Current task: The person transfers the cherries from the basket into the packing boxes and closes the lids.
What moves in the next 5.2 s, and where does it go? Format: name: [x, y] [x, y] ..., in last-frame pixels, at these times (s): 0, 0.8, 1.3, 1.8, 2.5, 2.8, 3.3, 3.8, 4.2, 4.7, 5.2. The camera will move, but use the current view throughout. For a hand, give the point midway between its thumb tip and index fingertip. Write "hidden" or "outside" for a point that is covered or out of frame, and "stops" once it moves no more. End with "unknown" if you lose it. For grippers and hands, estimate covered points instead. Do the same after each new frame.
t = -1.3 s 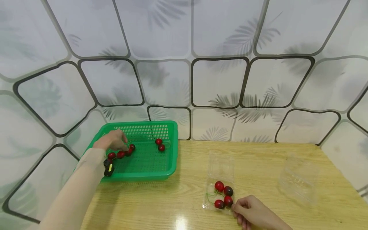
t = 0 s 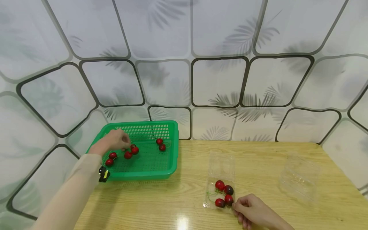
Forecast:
pair of red cherries: [132, 153] [136, 157] [137, 156] [137, 155] [143, 155] [146, 155] [152, 157] [158, 158] [162, 159] [170, 164] [177, 170]
left hand: [130, 146] [136, 149] [136, 148] [135, 149] [141, 147] [144, 147] [150, 149] [156, 151] [160, 153] [168, 158] [176, 165]

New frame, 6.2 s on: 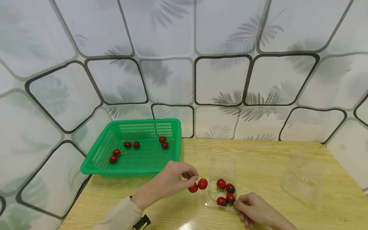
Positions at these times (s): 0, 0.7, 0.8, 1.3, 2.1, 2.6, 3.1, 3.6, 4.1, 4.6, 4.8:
pair of red cherries: [198, 185] [212, 191] [213, 189] [217, 193] stops
left hand: [197, 178] [208, 181] [209, 181] [211, 184] [212, 183] [212, 183] [210, 182] [211, 185] [215, 184] stops

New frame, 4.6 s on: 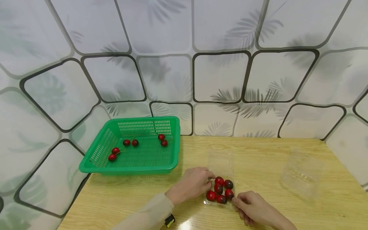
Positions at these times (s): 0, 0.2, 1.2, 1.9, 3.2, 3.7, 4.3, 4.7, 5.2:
left hand: [213, 180] [213, 180] [197, 172] [172, 159] [129, 150] [123, 153] unknown

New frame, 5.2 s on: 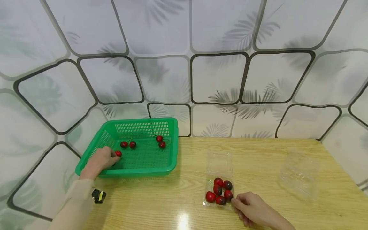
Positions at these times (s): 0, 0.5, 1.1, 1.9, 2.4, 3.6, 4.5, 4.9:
pair of red cherries: [117, 156] [118, 158] [119, 155] [119, 161] [123, 158] [137, 158] [147, 158] [162, 163]
left hand: [118, 162] [118, 155] [118, 147] [120, 150] [121, 148] [135, 147] [144, 149] [157, 153]

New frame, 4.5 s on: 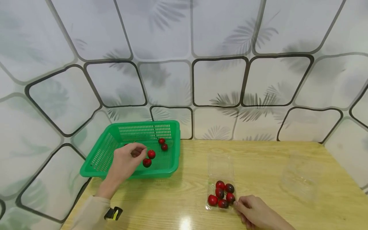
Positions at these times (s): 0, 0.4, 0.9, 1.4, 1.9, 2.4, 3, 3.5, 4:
pair of red cherries: [149, 158] [164, 163] [179, 167] [195, 177] [209, 184] [210, 183] [211, 178] [208, 176] [205, 174]
left hand: [147, 150] [160, 155] [175, 160] [192, 170] [206, 177] [208, 175] [209, 171] [206, 169] [202, 168]
right hand: [236, 210] [236, 211] [235, 210] [235, 210] [235, 210] [236, 210] [264, 187] [316, 186] [317, 181]

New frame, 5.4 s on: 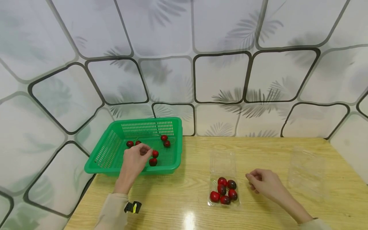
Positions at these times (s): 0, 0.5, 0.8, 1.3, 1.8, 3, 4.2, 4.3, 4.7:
left hand: [152, 150] [152, 151] [171, 160] [208, 200] [214, 208] [210, 203] [210, 198] [210, 195] [208, 190]
right hand: [246, 177] [242, 173] [241, 171] [235, 167] [233, 167] [239, 152] [234, 169] [234, 171] [233, 180]

